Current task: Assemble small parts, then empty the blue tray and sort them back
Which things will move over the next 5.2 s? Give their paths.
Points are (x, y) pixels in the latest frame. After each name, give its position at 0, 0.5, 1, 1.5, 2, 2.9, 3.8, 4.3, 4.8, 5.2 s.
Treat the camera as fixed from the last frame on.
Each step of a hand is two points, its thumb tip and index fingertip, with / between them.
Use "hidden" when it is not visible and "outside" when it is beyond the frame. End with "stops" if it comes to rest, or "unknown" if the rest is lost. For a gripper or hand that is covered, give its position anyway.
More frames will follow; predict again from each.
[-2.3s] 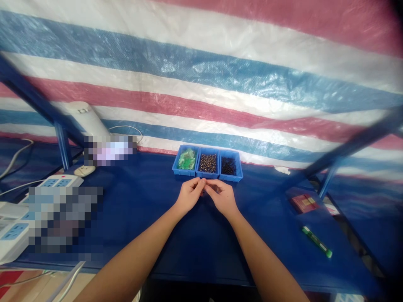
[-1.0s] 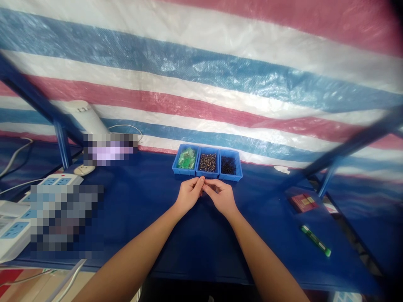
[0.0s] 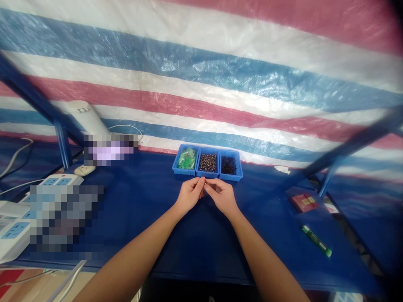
left hand: (205, 179)/(203, 192) (205, 179)/(203, 192) (202, 177)/(199, 193) (199, 175)/(198, 191) (198, 175)/(197, 190) (206, 181)/(208, 181) (205, 180)/(205, 183) (206, 180)/(205, 182) (205, 180)/(206, 183) (205, 180)/(204, 187)

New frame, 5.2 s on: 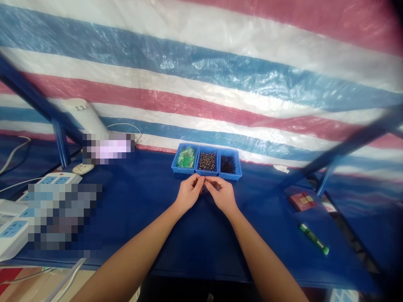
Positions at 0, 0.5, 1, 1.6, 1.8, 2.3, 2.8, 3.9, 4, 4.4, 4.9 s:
left hand: (204, 179)/(203, 186) (204, 179)/(203, 186) (204, 179)/(203, 187) (204, 178)/(203, 184) (204, 179)/(205, 183) (205, 179)/(204, 182) (204, 178)/(204, 181) (203, 179)/(202, 188) (203, 180)/(202, 187) (195, 183)/(202, 179) (202, 181)/(207, 179)
right hand: (207, 183)/(205, 179) (207, 183)/(205, 178) (206, 184)/(204, 178) (207, 183)/(205, 178) (208, 182)/(205, 178) (209, 181)/(206, 178) (208, 182)/(206, 177) (210, 180)/(210, 171) (209, 182)/(210, 169) (203, 192)/(202, 188) (208, 183)/(205, 180)

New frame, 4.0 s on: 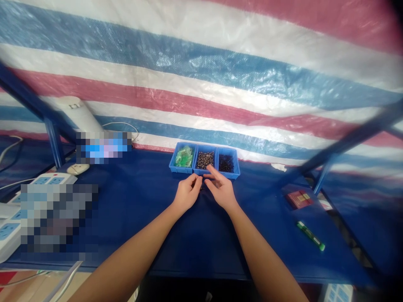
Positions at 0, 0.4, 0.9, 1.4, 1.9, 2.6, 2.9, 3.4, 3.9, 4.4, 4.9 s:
left hand: (201, 179)/(201, 186) (194, 182)/(200, 177) (200, 180)/(205, 178) (204, 180)/(206, 183) (202, 178)/(202, 188) (203, 178)/(202, 188) (202, 178)/(200, 189) (202, 178)/(201, 186) stops
right hand: (207, 181)/(208, 168) (202, 190)/(200, 187) (206, 182)/(204, 179) (208, 179)/(205, 176) (205, 183)/(203, 177) stops

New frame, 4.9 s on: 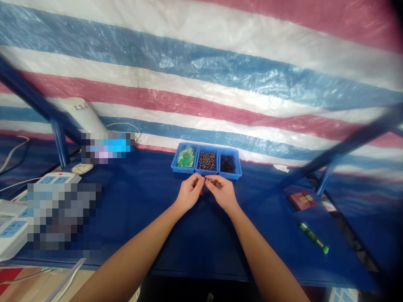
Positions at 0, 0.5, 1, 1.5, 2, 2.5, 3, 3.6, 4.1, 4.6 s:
right hand: (206, 183)/(205, 178) (205, 183)/(203, 180) (210, 180)/(206, 173) (205, 188)/(197, 182) (207, 190)/(209, 187) (207, 205)/(207, 198) (208, 185)/(204, 181) (207, 184)/(203, 179) stops

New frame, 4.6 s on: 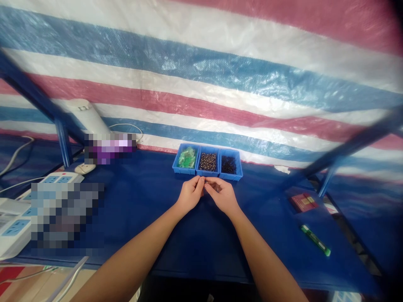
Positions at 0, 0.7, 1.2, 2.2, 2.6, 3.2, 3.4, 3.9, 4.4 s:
left hand: (204, 179)/(203, 191) (204, 178)/(203, 190) (205, 179)/(203, 190) (204, 179)/(203, 190) (205, 179)/(204, 190) (195, 173)/(196, 176) (185, 168)/(177, 165) (170, 166)/(168, 167) (164, 164)/(163, 162)
right hand: (206, 185)/(204, 180) (206, 186)/(204, 181) (207, 185)/(204, 180) (207, 185)/(204, 179) (207, 184)/(204, 179) (211, 180)/(210, 173) (213, 180)/(210, 177) (208, 183)/(208, 174) (209, 181)/(205, 181)

